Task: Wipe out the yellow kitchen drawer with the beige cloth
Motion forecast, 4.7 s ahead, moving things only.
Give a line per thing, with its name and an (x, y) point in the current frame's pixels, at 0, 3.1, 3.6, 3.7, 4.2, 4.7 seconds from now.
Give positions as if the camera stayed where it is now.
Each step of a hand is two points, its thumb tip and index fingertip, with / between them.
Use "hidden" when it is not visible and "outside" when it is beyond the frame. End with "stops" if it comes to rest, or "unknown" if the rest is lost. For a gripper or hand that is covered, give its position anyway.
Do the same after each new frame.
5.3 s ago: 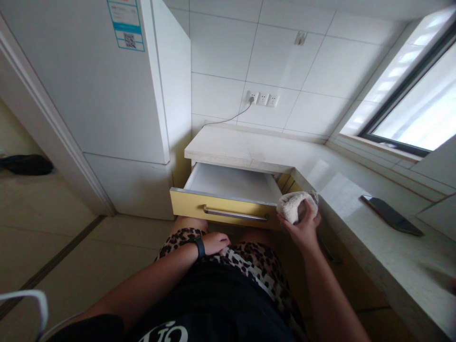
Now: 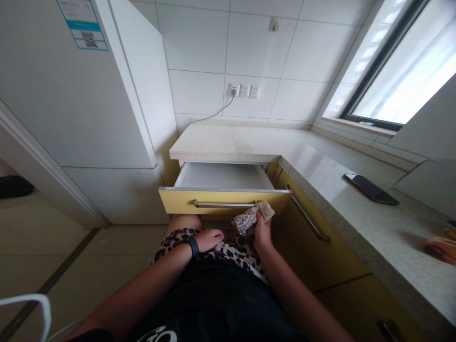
beige patterned cloth: (252, 218) (228, 211) (244, 209) (248, 208) (257, 200) (267, 198)
yellow drawer with metal handle: (225, 202) (226, 193) stops
left hand: (224, 236)/(224, 241) (228, 244)/(228, 249) (224, 246)/(223, 250) (225, 243)/(223, 249) stops
right hand: (258, 213)/(263, 207) (233, 204)/(234, 201) unknown

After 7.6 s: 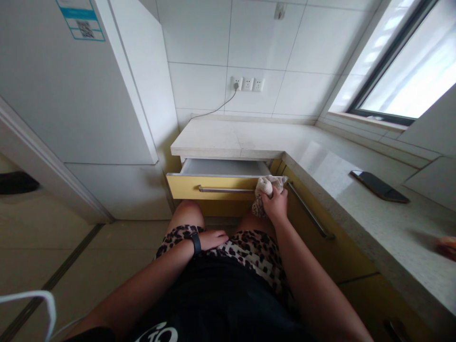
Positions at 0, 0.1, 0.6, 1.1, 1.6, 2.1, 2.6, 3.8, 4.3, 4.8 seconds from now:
beige patterned cloth: (267, 191) (269, 191) (267, 200) (261, 201) (261, 192) (277, 192) (258, 203) (218, 199) (246, 202) (264, 195)
right hand: (263, 192)/(268, 185) (267, 192)/(271, 185) (270, 195)/(276, 190) (267, 194)/(271, 191) (259, 191)/(264, 185) (274, 190)/(282, 184) (260, 197)/(265, 193) (220, 210)/(217, 198) (246, 201)/(250, 196) (265, 190)/(270, 185)

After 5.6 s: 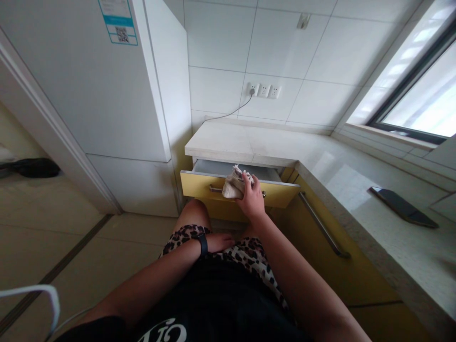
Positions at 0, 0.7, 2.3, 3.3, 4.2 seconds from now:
beige patterned cloth: (237, 183) (230, 215) (179, 178) (190, 179) (190, 183)
left hand: (236, 243)/(234, 247) (229, 218)/(236, 216) (186, 181)/(174, 173) (188, 187)/(188, 174) (188, 190)/(191, 178)
right hand: (238, 198)/(244, 175) (240, 203)/(228, 203) (231, 225)/(228, 220) (227, 231)/(224, 228) (226, 233)/(223, 230)

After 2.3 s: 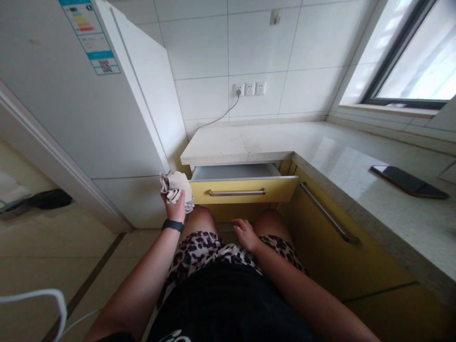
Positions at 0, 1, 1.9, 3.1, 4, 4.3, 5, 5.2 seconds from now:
beige patterned cloth: (177, 188) (189, 187) (190, 192) (213, 205) (217, 206) (224, 207) (238, 207) (231, 206)
left hand: (185, 191)/(172, 184) (188, 196)/(187, 183) (189, 199)/(190, 187) (205, 207)/(215, 200) (212, 206)/(222, 202) (222, 207)/(232, 205) (236, 206)/(244, 204) (228, 205)/(237, 202)
right hand: (236, 226)/(232, 222) (233, 233)/(230, 231) (233, 235)/(229, 233) (232, 238)/(228, 236) stops

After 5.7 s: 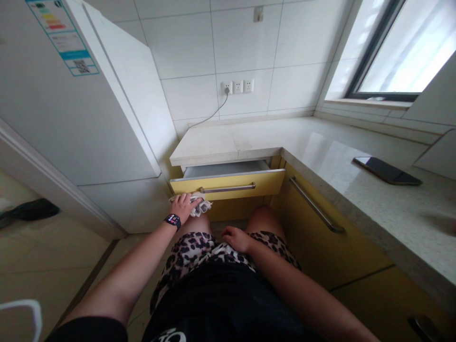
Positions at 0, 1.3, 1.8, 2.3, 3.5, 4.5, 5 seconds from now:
beige patterned cloth: (197, 204) (192, 171) (192, 174) (192, 177) (228, 177) (195, 179) (186, 181)
yellow drawer with metal handle: (228, 185) (228, 185) (229, 189) (230, 192) (232, 196) (231, 199) (232, 200)
left hand: (193, 203)/(202, 199) (190, 178)/(188, 167) unknown

